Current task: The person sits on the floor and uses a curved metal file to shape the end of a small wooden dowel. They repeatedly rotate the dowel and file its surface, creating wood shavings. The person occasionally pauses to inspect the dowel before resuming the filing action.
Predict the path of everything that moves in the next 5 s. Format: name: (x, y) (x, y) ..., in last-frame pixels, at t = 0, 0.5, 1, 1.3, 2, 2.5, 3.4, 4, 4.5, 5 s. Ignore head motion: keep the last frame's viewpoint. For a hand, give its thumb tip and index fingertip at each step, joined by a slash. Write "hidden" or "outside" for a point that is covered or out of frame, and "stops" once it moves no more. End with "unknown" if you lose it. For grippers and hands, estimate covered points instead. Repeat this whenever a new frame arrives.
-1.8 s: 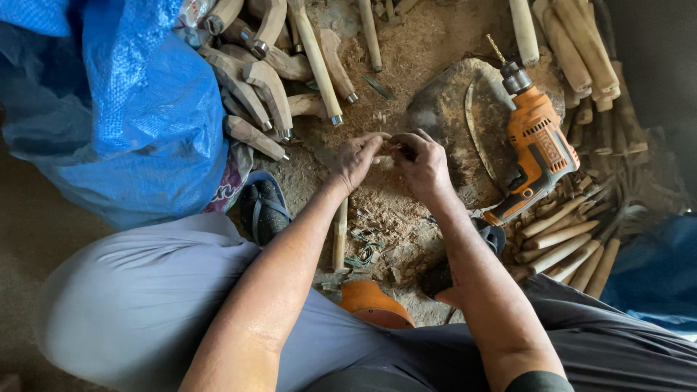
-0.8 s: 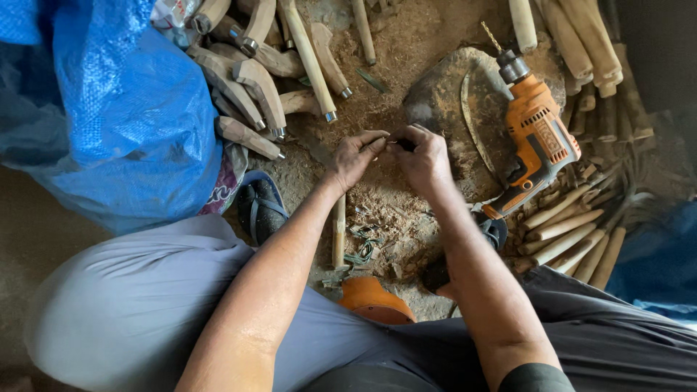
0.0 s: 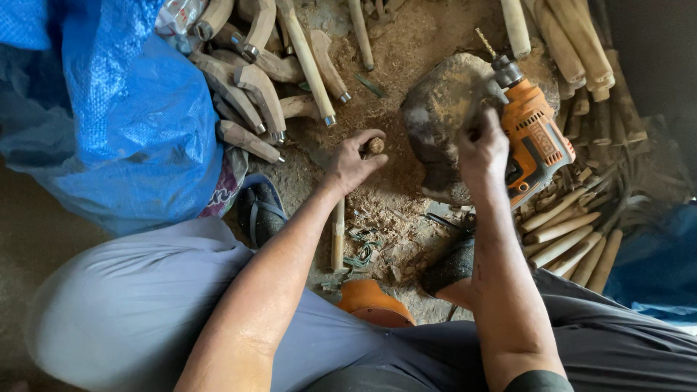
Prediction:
curved metal sickle-like blade: (477, 103) (461, 141) (458, 143) (448, 144) (443, 145) (446, 143) (459, 145) (441, 143) (458, 131) (448, 133)
right hand: (463, 125)/(467, 120) (412, 132)/(417, 123) (408, 133)/(410, 130) (397, 135)/(396, 132) (394, 135)/(395, 130) (397, 137)/(396, 132) (410, 137)/(411, 128) (395, 137)/(392, 128) (394, 132)/(390, 127) (393, 131)/(390, 125)

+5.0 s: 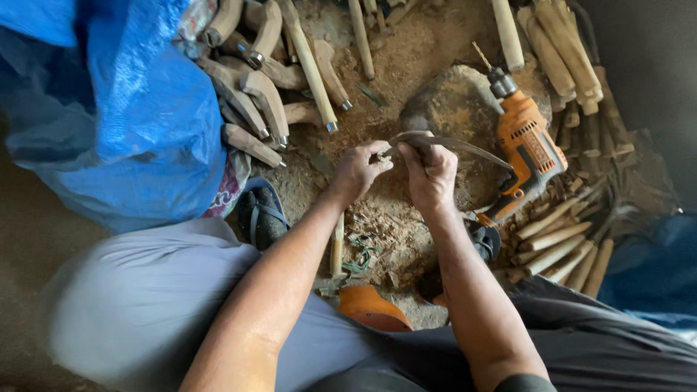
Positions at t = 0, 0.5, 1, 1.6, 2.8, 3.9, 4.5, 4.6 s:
short wooden dowel handle with a drilled end: (379, 158) (377, 151) (380, 154) (366, 151) (355, 195) (518, 113) (519, 138) (583, 107)
curved metal sickle-like blade: (455, 143) (480, 141) (482, 145) (481, 106) (473, 154) stops
slim pale wooden stick: (337, 242) (337, 242) (337, 242) (337, 242) (319, 230) (319, 237) stops
left hand: (392, 163)/(392, 149) (388, 159)/(389, 145) (389, 161)/(389, 146) (376, 134)/(368, 116) (328, 188)/(325, 180) (373, 168)/(368, 147) (396, 150)/(390, 129) (414, 134)/(409, 109)
right hand: (400, 141)/(398, 135) (417, 140)/(419, 131) (418, 144)/(418, 137) (473, 139)/(486, 124) (352, 206)/(367, 175) (546, 113)/(561, 112) (551, 120)/(590, 104) (593, 130)/(636, 127)

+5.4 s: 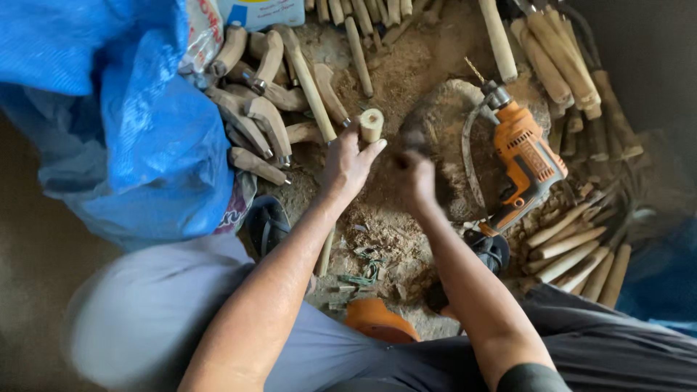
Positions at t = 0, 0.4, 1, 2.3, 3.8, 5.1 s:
short wooden dowel handle with a drilled end: (369, 128) (361, 133) (355, 138) (352, 140) (394, 164) (389, 163)
left hand: (385, 140)/(371, 119) (374, 143)/(364, 126) (367, 148)/(358, 134) (365, 151)/(356, 134) (396, 165)/(401, 157) (394, 162)/(397, 163)
right hand: (391, 161)/(392, 150) (363, 181)/(369, 154) (385, 171)/(392, 167) (368, 169)/(360, 163) (404, 165)/(397, 161) (467, 164)/(473, 158)

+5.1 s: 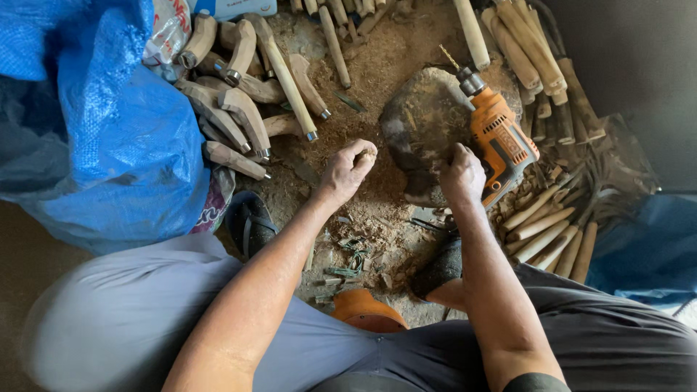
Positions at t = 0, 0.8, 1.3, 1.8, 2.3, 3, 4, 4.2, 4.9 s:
curved metal sickle-like blade: (449, 136) (472, 144) (459, 147) (441, 154) (438, 161) (459, 133) (451, 147) (445, 148) (438, 147)
left hand: (371, 158)/(375, 159) (376, 165)/(375, 149) stops
right hand: (443, 160)/(448, 154) (408, 143)/(417, 132) (396, 148)/(401, 141) (388, 146)/(392, 141) (382, 152)/(387, 145) (401, 138)/(409, 127) (389, 148)/(392, 140) (389, 143)/(391, 140) (385, 146)/(386, 140)

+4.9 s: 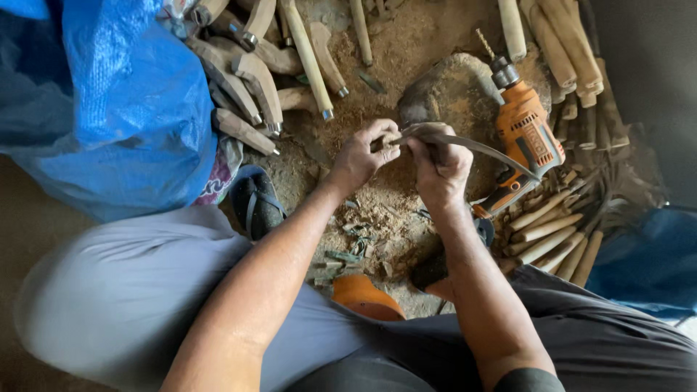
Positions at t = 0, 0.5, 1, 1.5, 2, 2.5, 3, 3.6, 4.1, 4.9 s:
short wooden dowel handle with a drilled end: (389, 142) (388, 146) (387, 140) (381, 141) (371, 134) (374, 135) (381, 135) (381, 141) (378, 146) (382, 141)
curved metal sickle-like blade: (470, 144) (469, 145) (480, 132) (468, 108) (461, 130) stops
left hand: (397, 153)/(395, 136) (398, 150)/(395, 141) (395, 149)/(396, 136) (392, 154)/(393, 134) (382, 146)/(385, 126) (383, 147)/(386, 124) (378, 150)/(389, 124) (383, 147)/(387, 129) (388, 148)/(388, 133) (388, 143)/(392, 136)
right hand: (412, 137)/(414, 130) (409, 139)/(411, 134) (424, 128)/(434, 122) (467, 140)/(488, 116) (382, 160)/(381, 156) (373, 166)/(365, 180) (395, 132)/(399, 121) (390, 137)/(391, 133) (391, 146)/(390, 143) (396, 141)/(402, 131)

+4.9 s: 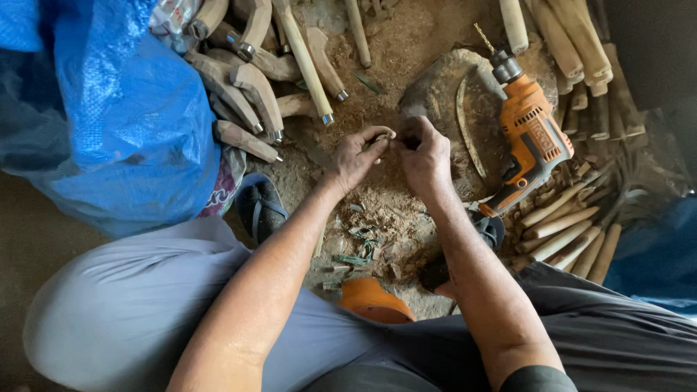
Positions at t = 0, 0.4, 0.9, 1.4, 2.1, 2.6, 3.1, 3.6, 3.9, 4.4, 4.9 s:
curved metal sickle-like blade: (462, 125) (463, 115) (456, 114) (501, 85) (465, 137) (458, 150) (467, 146) (482, 148) (479, 150) (455, 138) (482, 124)
left hand: (388, 141)/(392, 134) (386, 139)/(391, 139) (391, 152)/(391, 139) (388, 151)/(388, 131) (388, 150)/(387, 135) (390, 150)/(390, 138) (388, 151)/(387, 136) stops
right hand: (396, 139)/(401, 129) (462, 142)/(472, 133) (456, 152)/(475, 133) (462, 125)/(469, 104) (415, 125)/(419, 119) (409, 131)/(413, 128) (418, 135)/(422, 129) (417, 132)/(422, 128) (415, 136)/(418, 130) (409, 128)/(411, 123) (427, 126)/(433, 113)

